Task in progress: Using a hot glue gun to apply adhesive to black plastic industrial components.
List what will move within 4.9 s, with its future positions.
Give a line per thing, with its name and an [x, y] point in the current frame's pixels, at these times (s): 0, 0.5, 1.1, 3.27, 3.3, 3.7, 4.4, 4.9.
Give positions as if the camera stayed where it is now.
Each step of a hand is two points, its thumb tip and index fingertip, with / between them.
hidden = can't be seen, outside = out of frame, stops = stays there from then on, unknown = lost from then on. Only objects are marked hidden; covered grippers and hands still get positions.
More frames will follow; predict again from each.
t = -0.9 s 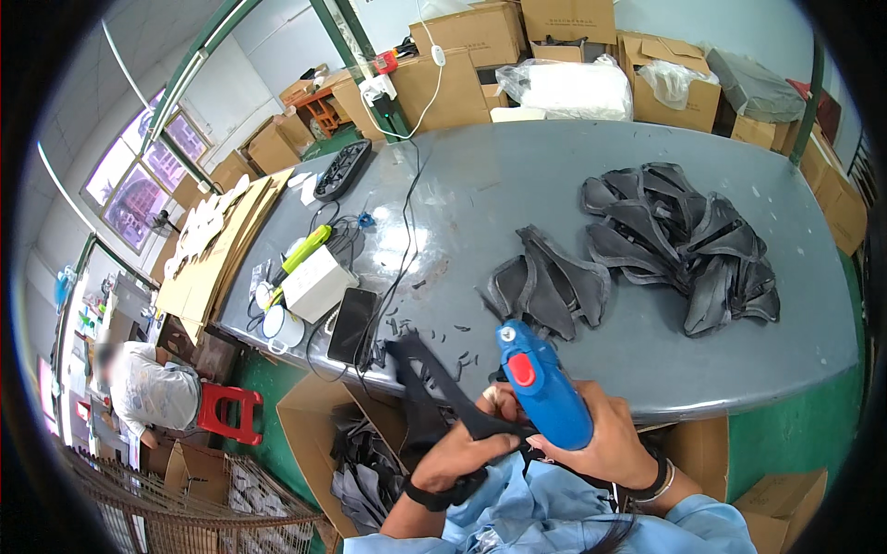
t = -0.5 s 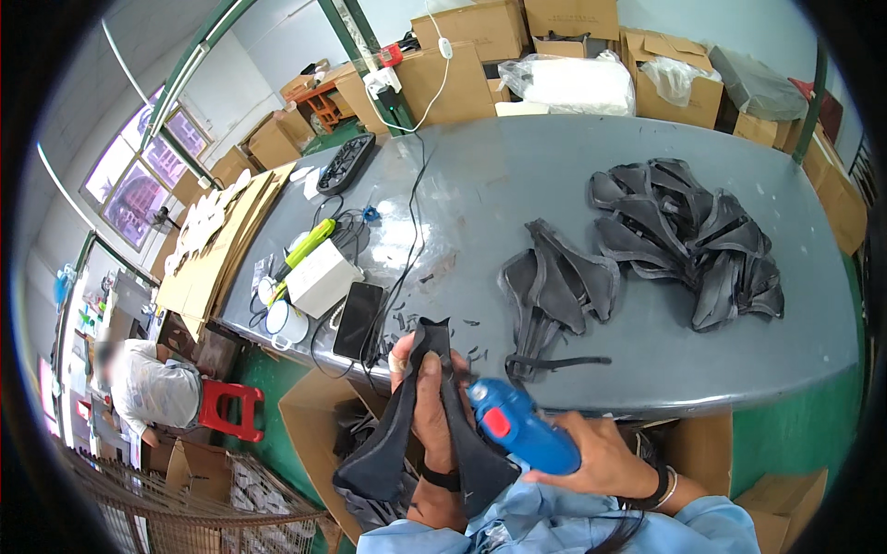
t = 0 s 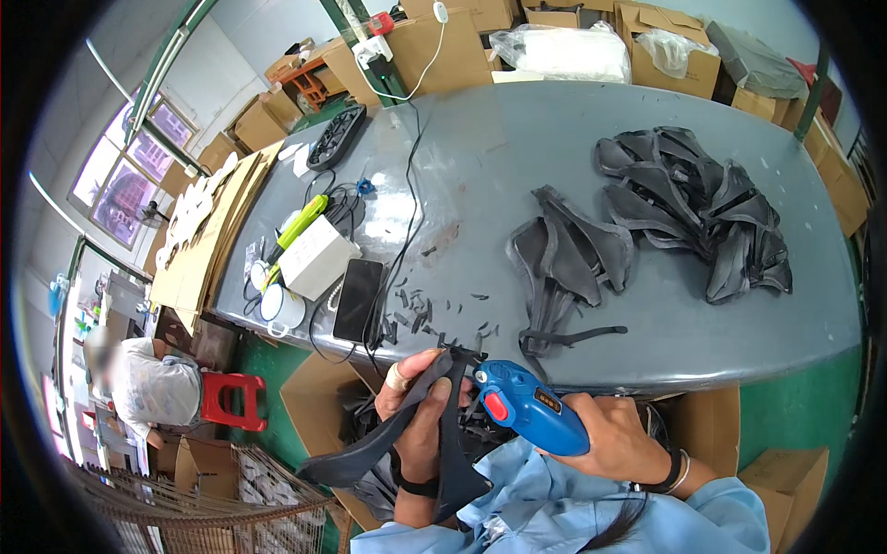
blue glue gun tool: [529, 407] [528, 408] [514, 428] [480, 438] [480, 439] [472, 443] [492, 356] [477, 430]
black V-shaped plastic component: [416, 422] [363, 417] [345, 413] [387, 455] [390, 454] [410, 434] [420, 426] [357, 427]
left hand: [443, 382]/[431, 353] [416, 393]/[432, 369] [434, 410]/[440, 394] [407, 421]/[400, 397] [408, 422]/[404, 397] [423, 435]/[435, 411] [427, 433]/[434, 396] [358, 455]/[361, 425]
right hand: [545, 454]/[565, 408] [549, 448]/[561, 409] [554, 460]/[549, 425] [513, 471]/[514, 438] [513, 472]/[513, 439] [505, 476]/[504, 441] [474, 419]/[508, 371] [496, 464]/[507, 434]

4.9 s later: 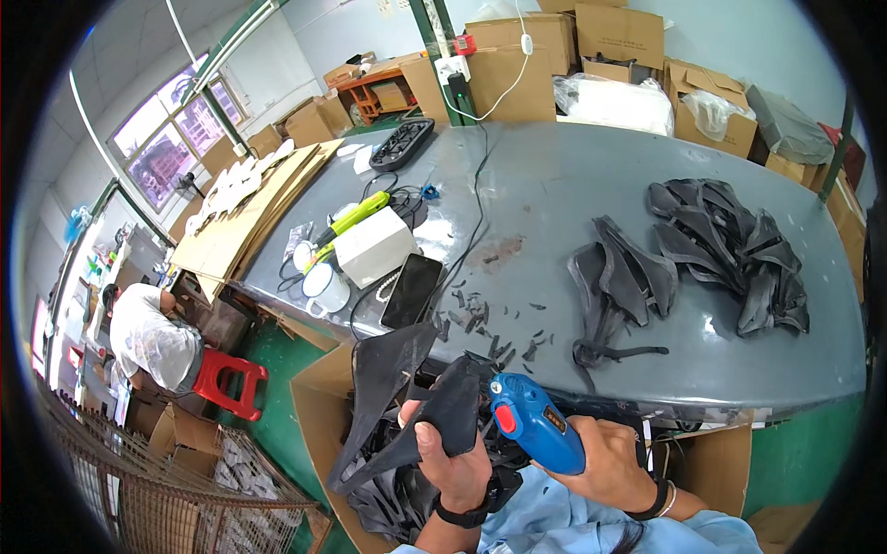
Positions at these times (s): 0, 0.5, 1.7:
blue glue gun tool: [535, 422] [543, 433] [560, 423]
left hand: [415, 430]/[416, 402] [405, 421]/[416, 390] [399, 451]/[398, 448]
right hand: [548, 461]/[567, 426] [565, 464]/[576, 431] [563, 459]/[581, 423]

